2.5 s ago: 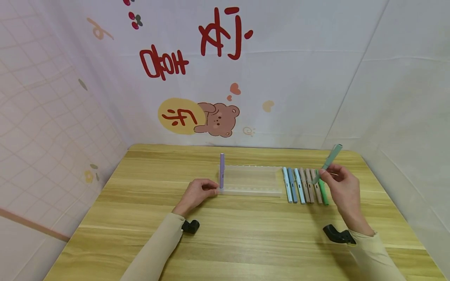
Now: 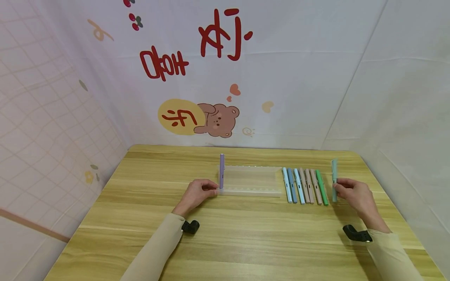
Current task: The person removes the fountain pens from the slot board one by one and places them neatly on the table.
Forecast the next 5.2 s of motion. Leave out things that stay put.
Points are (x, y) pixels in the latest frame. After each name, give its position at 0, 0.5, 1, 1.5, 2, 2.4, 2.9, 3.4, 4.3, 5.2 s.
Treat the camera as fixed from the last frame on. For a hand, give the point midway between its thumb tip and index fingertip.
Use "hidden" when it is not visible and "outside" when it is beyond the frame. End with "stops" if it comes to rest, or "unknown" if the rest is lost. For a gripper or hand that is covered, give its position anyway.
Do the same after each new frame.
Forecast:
gray-green fountain pen: (335, 180) (332, 183) (330, 186) (331, 187) (330, 187) stops
right hand: (337, 184) (336, 187) (335, 190) (334, 191) (334, 191) (334, 191) (336, 183) (324, 175) (275, 177) (240, 182)

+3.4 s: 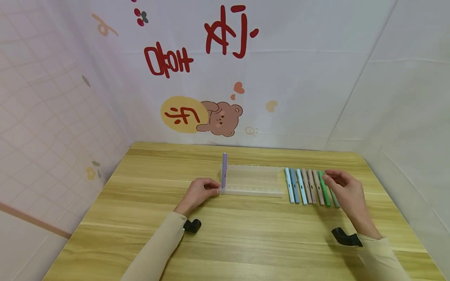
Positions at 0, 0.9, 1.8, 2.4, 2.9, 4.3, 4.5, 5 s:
purple fountain pen: (224, 170) (224, 170) (224, 170) (224, 170) (224, 170) (229, 163) (232, 162) (242, 159)
right hand: (327, 175) (278, 177) (243, 181) (230, 180) (225, 176) (228, 169) (230, 168) (240, 165)

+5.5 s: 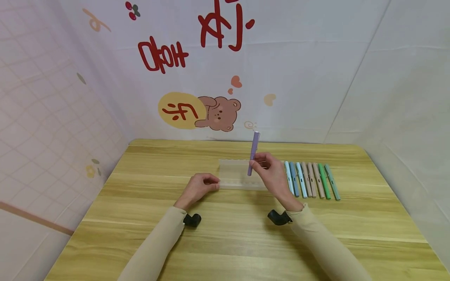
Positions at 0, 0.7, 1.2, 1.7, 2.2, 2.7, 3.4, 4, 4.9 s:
purple fountain pen: (253, 154) (275, 154) (290, 155) (309, 156) (325, 159) (333, 161) (342, 166) (346, 172) (342, 180)
right hand: (251, 160) (273, 162) (289, 161) (309, 163) (325, 166) (334, 168) (346, 172) (350, 176) (347, 185)

